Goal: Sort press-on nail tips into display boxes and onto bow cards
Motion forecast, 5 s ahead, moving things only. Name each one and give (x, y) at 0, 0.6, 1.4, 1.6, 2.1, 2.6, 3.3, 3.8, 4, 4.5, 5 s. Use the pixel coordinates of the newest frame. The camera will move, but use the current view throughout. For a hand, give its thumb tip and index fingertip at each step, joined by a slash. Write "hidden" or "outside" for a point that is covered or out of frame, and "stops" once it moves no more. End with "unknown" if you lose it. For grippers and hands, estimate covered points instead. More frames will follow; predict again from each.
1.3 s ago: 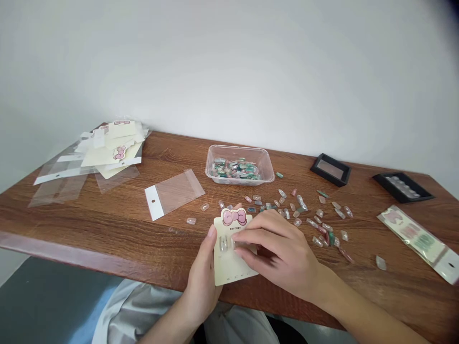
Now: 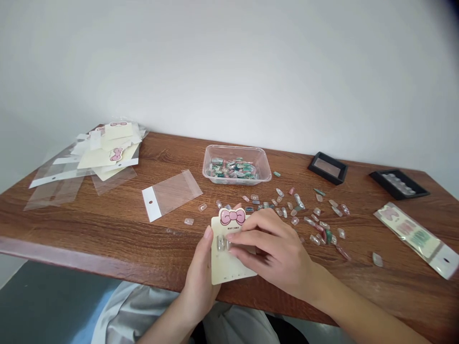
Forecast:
clear glittery nail tip: hidden hidden hidden hidden hidden hidden (268, 196) (268, 198) (269, 196) (256, 222) (234, 245)
left hand: (214, 223)/(238, 216) (230, 233)/(238, 220) (227, 231)/(235, 213) (227, 230)/(236, 215) (223, 233)/(229, 214) (224, 230)/(228, 213) (219, 226)/(239, 221) (216, 223)/(237, 217) (216, 224)/(238, 219) (220, 224)/(240, 222) (222, 229)/(237, 221)
right hand: (234, 245)/(230, 240) (284, 197)/(280, 199) (269, 207)/(267, 206) (269, 206)/(266, 204) (268, 202)/(265, 200) (275, 194)/(272, 197) (270, 196)/(266, 194) (270, 197)/(265, 196) (271, 195)/(268, 194) (261, 223)/(257, 219) (241, 248)/(234, 242)

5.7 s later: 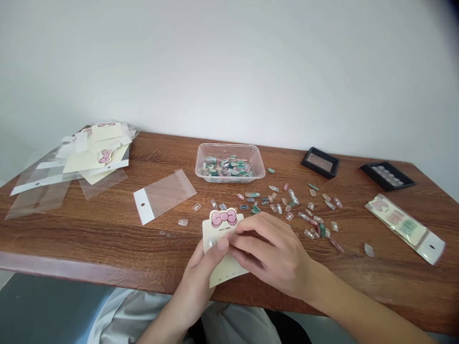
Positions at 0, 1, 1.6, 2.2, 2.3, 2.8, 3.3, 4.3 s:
clear glittery nail tip: hidden hidden (284, 202) (284, 201) (282, 199) (247, 234) (240, 238) (235, 236)
left hand: (223, 235)/(231, 222) (224, 233)/(223, 216) (221, 230)/(227, 219) (222, 229)/(222, 214) (222, 229)/(223, 214) (229, 233)/(223, 214) (232, 236)/(225, 216) (235, 235)/(231, 218)
right hand: (234, 244)/(229, 244) (286, 201)/(285, 201) (286, 199)/(286, 200) (285, 199)/(283, 202) (284, 198)/(281, 201) (252, 236)/(249, 235) (246, 239)/(244, 238) (242, 243)/(239, 238)

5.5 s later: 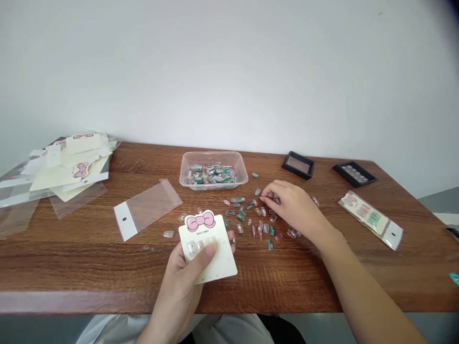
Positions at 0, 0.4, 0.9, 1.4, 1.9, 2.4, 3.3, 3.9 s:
left hand: (220, 238)/(215, 226) (219, 239)/(214, 222) (217, 239)/(209, 217) stops
right hand: (265, 197)/(264, 201) (264, 202)/(261, 201) (263, 202)/(260, 202) (262, 202)/(260, 202) (260, 202)/(254, 200) (261, 202)/(260, 205) (258, 199)/(255, 202) (255, 202)/(252, 203)

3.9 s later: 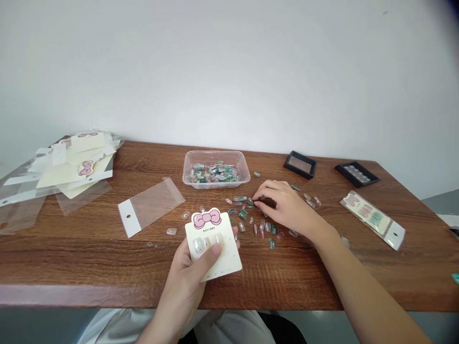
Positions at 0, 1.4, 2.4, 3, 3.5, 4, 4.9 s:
cream display card with pink bow: (213, 246) (214, 245) (217, 245) (218, 246) (217, 246) (218, 248) (219, 254)
small clear nail tip: (256, 202) (256, 199) (230, 238) (230, 239) (228, 238) (232, 245) hidden
left hand: (221, 239)/(213, 217) (222, 239)/(215, 215) (225, 240)/(218, 215) (226, 240)/(219, 215) (224, 240)/(216, 215) (227, 247)/(224, 225) (225, 249)/(221, 234)
right hand: (257, 201)/(254, 202) (257, 201)/(254, 200) (234, 238)/(229, 239) (234, 239)/(230, 241) (232, 238)/(230, 240) (233, 245)/(228, 207) (231, 254)/(231, 238)

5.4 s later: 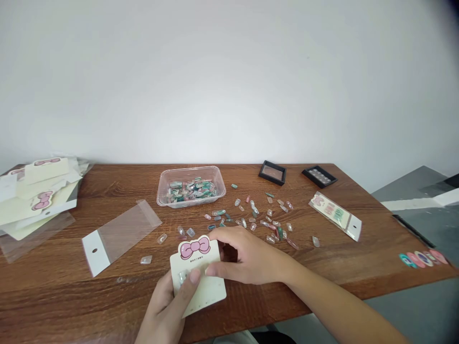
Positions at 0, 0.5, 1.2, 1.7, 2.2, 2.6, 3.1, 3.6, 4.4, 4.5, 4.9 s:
cream display card with pink bow: (197, 275) (196, 276) (195, 275) (194, 275) (195, 272) (190, 266) (175, 261) (176, 268) (179, 271) (179, 271) (177, 275)
clear glittery nail tip: hidden hidden (188, 268) (187, 269) (188, 266) (182, 262) (167, 259) (170, 263) (174, 266) (173, 267) (171, 270)
clear glittery nail tip: hidden (197, 267) (196, 264) (194, 265) (194, 263) (189, 258) (174, 254) (177, 259) (181, 262) (180, 262) (178, 266)
clear glittery nail tip: hidden (203, 263) (202, 261) (200, 262) (200, 260) (195, 254) (179, 248) (183, 254) (187, 259) stops
small clear nail tip: hidden (210, 261) (208, 258) (205, 259) (205, 256) (200, 252) (185, 244) (188, 251) (193, 256) stops
translucent silvery nail tip: hidden hidden (246, 237) (246, 237) (246, 237) (245, 230) (241, 216) (242, 212) (242, 207) stops
left hand: (200, 268)/(201, 254) (191, 263)/(199, 252) (180, 254)/(189, 242) (174, 250)/(200, 237) (175, 250)/(191, 231) (153, 253)/(191, 233) (126, 254)/(175, 227) (147, 250)/(169, 225) (155, 248)/(177, 230) (154, 249)/(176, 230) (147, 252)/(169, 229)
right hand: (203, 277)/(206, 256) (214, 251)/(209, 228) (239, 206)/(240, 204) (246, 223)/(243, 222) (251, 239)/(250, 235) (249, 231)/(248, 233) (245, 216)/(244, 215) (246, 216)/(247, 217) (258, 239)/(257, 236) (258, 239)/(258, 239) (254, 240)/(254, 243)

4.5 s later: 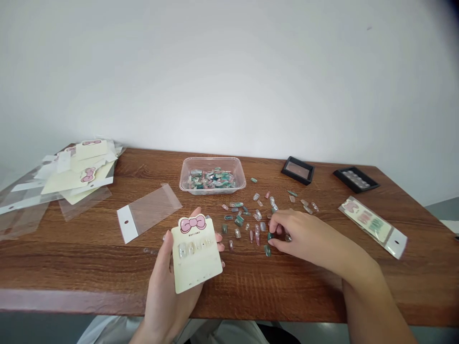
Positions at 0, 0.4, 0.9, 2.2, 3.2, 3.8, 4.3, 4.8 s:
cream display card with pink bow: (196, 253) (195, 257) (216, 262) (220, 259) (209, 270) (206, 275) stops
clear glittery nail tip: (191, 248) (190, 251) (213, 256) (217, 255) (206, 264) stops
clear glittery nail tip: (198, 246) (196, 248) (219, 252) (221, 253) (212, 259) stops
clear glittery nail tip: (204, 244) (202, 245) (223, 251) (224, 251) (215, 255) stops
small clear nail tip: (209, 242) (207, 242) (226, 248) (227, 249) (219, 251) stops
large teal green nail tip: (270, 236) (265, 235) (230, 275) (214, 279) (204, 290) stops
left hand: (176, 229)/(195, 215) (170, 231)/(189, 214) (189, 234)/(213, 214) (194, 235)/(221, 217) (180, 247)/(209, 222) (175, 249)/(202, 221) stops
right hand: (277, 237)/(277, 237) (272, 237)/(273, 240) (239, 270)/(233, 273) (222, 275)/(221, 285) (248, 225)/(237, 218) (247, 218)/(241, 217) (249, 219)/(245, 217) (247, 219)/(244, 224)

